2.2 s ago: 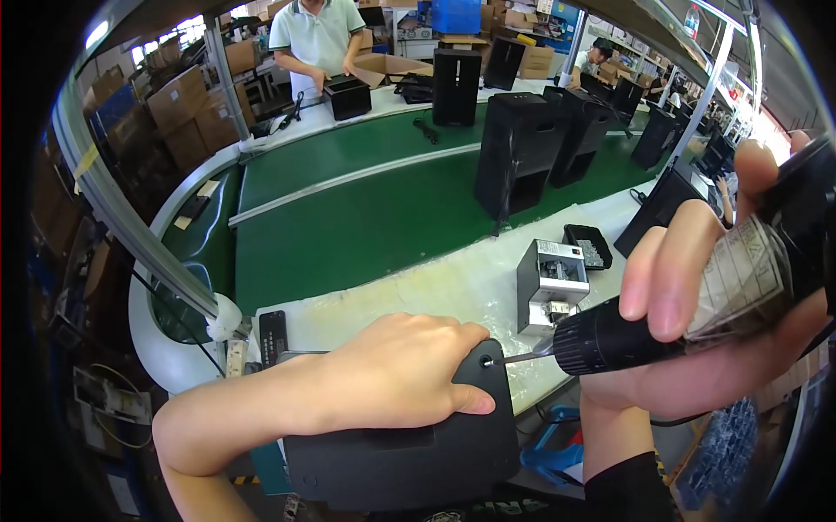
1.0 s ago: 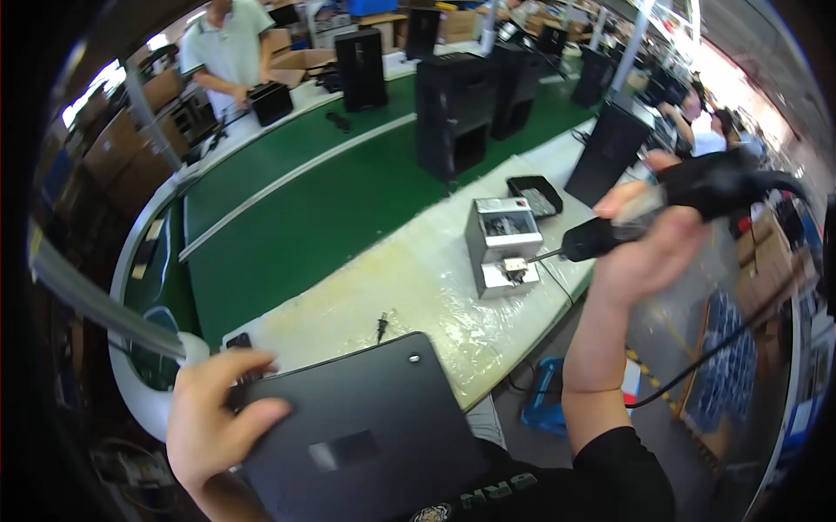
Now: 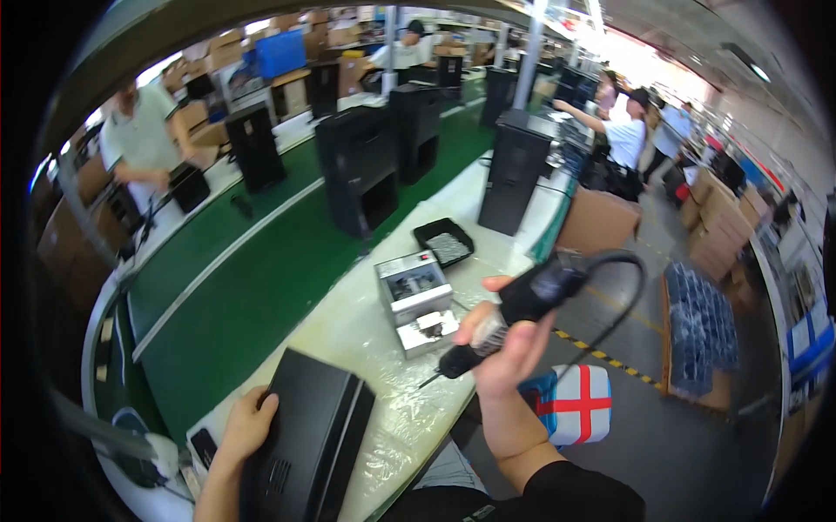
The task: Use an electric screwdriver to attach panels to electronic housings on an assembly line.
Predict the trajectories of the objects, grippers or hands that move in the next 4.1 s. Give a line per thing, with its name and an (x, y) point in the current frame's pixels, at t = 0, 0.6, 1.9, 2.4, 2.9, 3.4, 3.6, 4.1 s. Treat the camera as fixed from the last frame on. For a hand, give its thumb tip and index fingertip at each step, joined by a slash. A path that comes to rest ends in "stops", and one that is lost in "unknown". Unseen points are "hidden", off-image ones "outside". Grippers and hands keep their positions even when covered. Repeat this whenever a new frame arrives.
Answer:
black electric screwdriver: (516, 311) (202, 384) (185, 395) (339, 327) (456, 299) (275, 449) (215, 455) (176, 471)
black speaker housing: (307, 444) (298, 463) (298, 474) (306, 444) (313, 435) (302, 436) (298, 442) (300, 447)
left hand: (273, 398)/(274, 398) (284, 459)/(265, 442) (289, 462)/(267, 440) (235, 475)/(228, 462) (255, 511)/(243, 493) (303, 487)/(265, 474) (304, 485)/(268, 473) (309, 482)/(270, 471)
right hand: (534, 331)/(525, 280) (205, 419)/(194, 327) (189, 443)/(185, 371) (327, 350)/(321, 258) (448, 305)/(476, 269) (266, 498)/(251, 360) (214, 496)/(189, 395) (185, 494)/(166, 441)

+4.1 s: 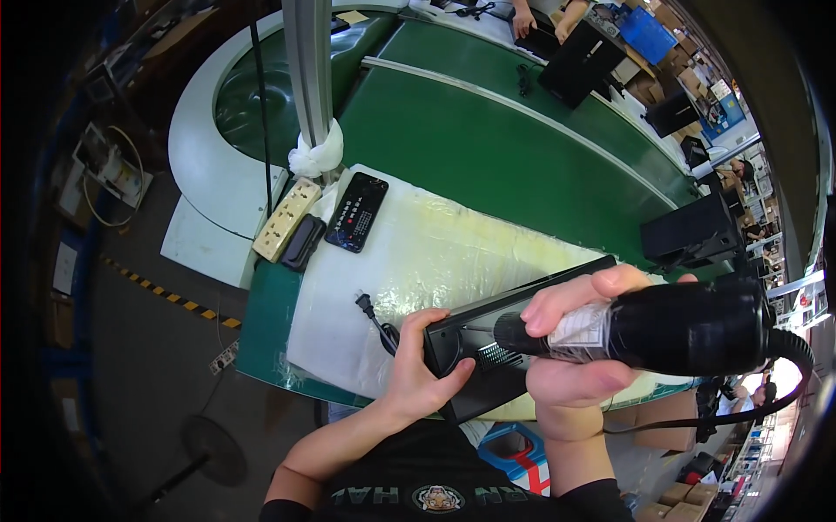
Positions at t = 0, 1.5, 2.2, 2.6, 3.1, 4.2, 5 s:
black electric screwdriver: (627, 329) (660, 375) (647, 362) (618, 345) (659, 341) (668, 343) (670, 310)
black speaker housing: (516, 339) (527, 317) (536, 326) (535, 320) (525, 326) (651, 177) (632, 174)
left hand: (470, 363)/(443, 315) (459, 354)/(430, 308) (485, 362)/(455, 318) (489, 362)/(458, 318) (444, 368)/(448, 318) (640, 143)/(635, 166) (495, 247)/(514, 226)
right hand: (608, 364)/(614, 268) (669, 378)/(687, 376) (642, 400)/(676, 302) (584, 409)/(583, 272) (679, 407)/(677, 276) (683, 361)/(678, 321) (675, 313)/(670, 296)

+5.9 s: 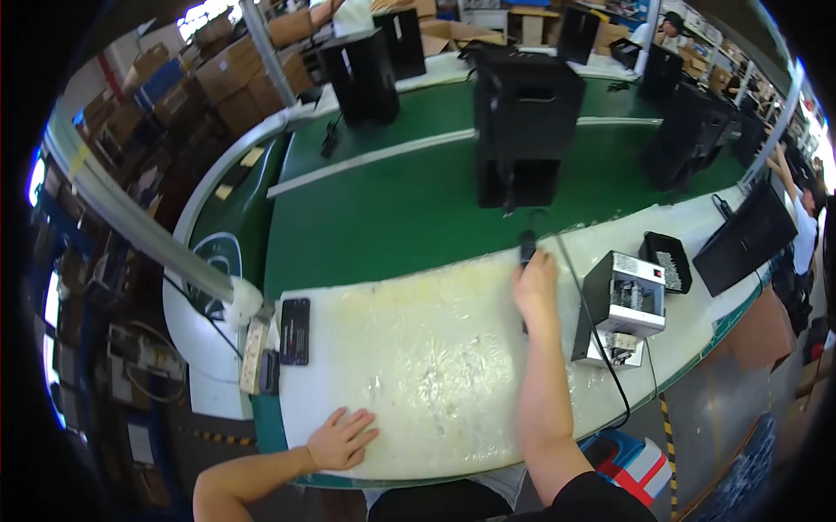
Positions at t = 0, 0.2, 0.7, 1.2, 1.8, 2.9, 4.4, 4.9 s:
black electric screwdriver: (528, 261) (556, 286) (556, 286) (556, 286) (556, 286) (556, 286) (518, 297) (608, 323)
black speaker housing: (359, 78) (359, 78) (359, 78) (359, 78) (359, 78) (359, 78) (372, 160) (374, 228)
left hand: (362, 450)/(375, 432) (361, 450)/(376, 433) (355, 449)/(373, 434) (361, 456)/(379, 440) (354, 451)/(371, 433) (349, 429)/(365, 412) (424, 68)/(410, 78) (356, 209)/(341, 202)
right hand: (513, 269)/(534, 250) (488, 258)/(504, 231) (378, 340)/(375, 333) (382, 347)/(378, 339) (375, 342)/(372, 337) (278, 447)/(272, 438) (533, 276)/(501, 282) (614, 326)/(608, 276)

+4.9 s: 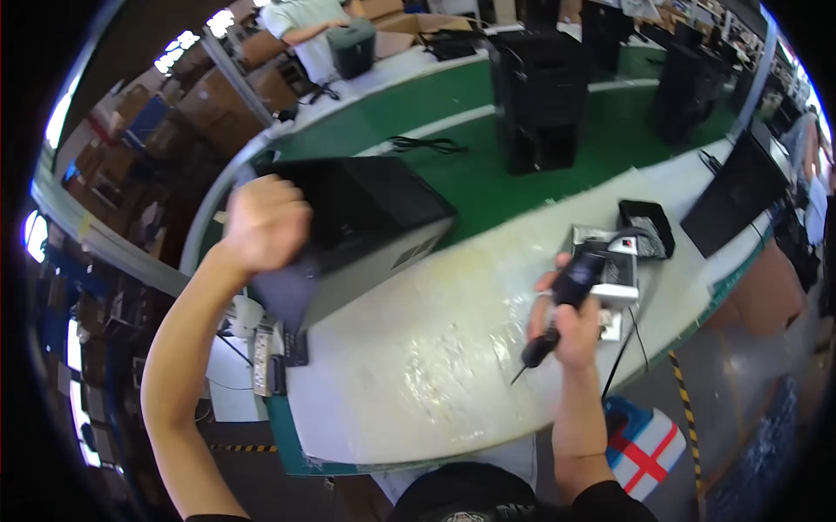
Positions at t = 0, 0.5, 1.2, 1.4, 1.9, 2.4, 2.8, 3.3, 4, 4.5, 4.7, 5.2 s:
black electric screwdriver: (564, 307) (682, 330) (599, 476) (524, 474) (475, 436) (684, 333) (652, 331) (337, 488) (317, 372) (680, 457) (695, 327) (684, 319)
black speaker housing: (346, 235) (399, 431) (372, 438) (377, 439) (378, 436) (383, 434) (406, 417) (400, 429) (418, 424) (421, 405) (419, 408) (343, 427)
left hand: (303, 230)/(290, 227) (264, 397)/(280, 422) (462, 434)/(453, 378) (464, 435)/(454, 382) (466, 430)/(444, 386) (374, 444)/(352, 400) (413, 410)/(378, 382) (413, 420)/(397, 377) (410, 411)/(404, 386) (301, 395)/(326, 400) (268, 405)/(301, 422) (361, 387)/(362, 303)
right hand: (567, 310)/(564, 256) (662, 338)/(690, 290) outside/(684, 355) outside/(599, 389) (427, 497)/(482, 346) (685, 342)/(706, 285) (646, 328)/(668, 284) (327, 510)/(329, 406) (294, 412)/(300, 347) (663, 495)/(708, 345) (692, 318)/(707, 293) (693, 319)/(693, 265)

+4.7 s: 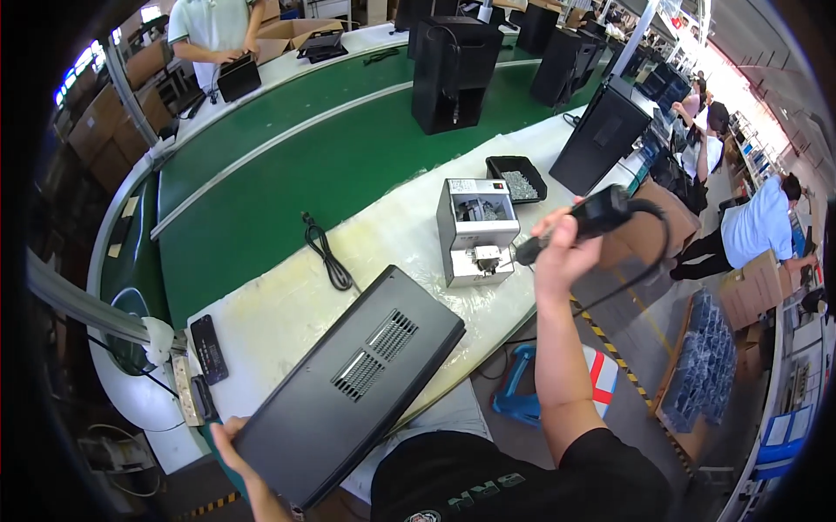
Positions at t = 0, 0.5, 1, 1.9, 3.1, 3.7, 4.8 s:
black electric screwdriver: (575, 224) (559, 211) outside outside (418, 142) (262, 173) (556, 229)
black speaker housing: (349, 385) (289, 374) (287, 377) (282, 368) (339, 306) (342, 318) (337, 301)
left hand: (208, 423)/(244, 433) (295, 319)/(281, 244) (314, 316)/(294, 252) (182, 306)/(209, 293) (327, 295)/(295, 274) (332, 296)/(300, 287) (303, 393)/(277, 376)
right hand: (569, 216)/(577, 198) (566, 205)/(555, 173) unknown

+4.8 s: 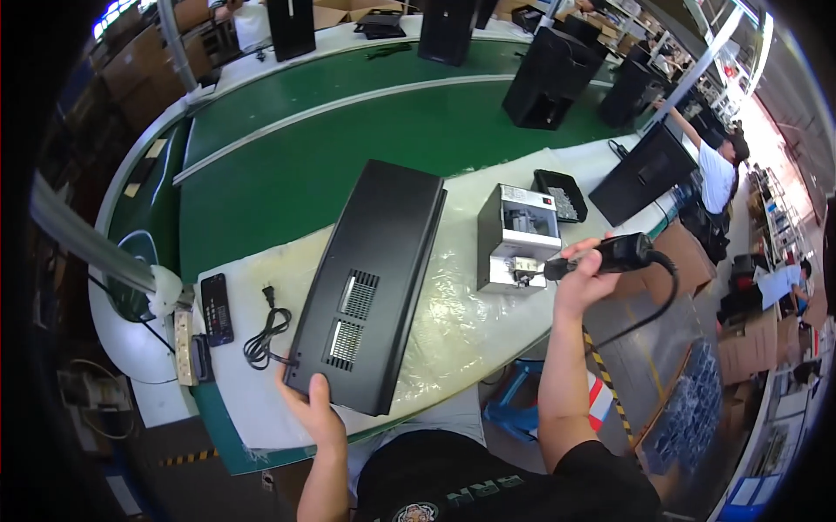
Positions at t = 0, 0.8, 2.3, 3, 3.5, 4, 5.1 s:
black electric screwdriver: (601, 258) (309, 347) (599, 261) (603, 276) (595, 297) (257, 384) (641, 272)
black speaker housing: (368, 287) (371, 293) (374, 286) (369, 289) (365, 291) (363, 300) (328, 263)
left hand: (318, 377)/(291, 353) (340, 361)/(309, 344) (317, 366)/(291, 342) unknown
right hand: (597, 249)/(608, 232) (344, 467)/(311, 201) (593, 253)/(605, 233) (596, 270)/(608, 243) (624, 303)/(609, 244) (285, 496)/(244, 264) (733, 291)/(696, 178)

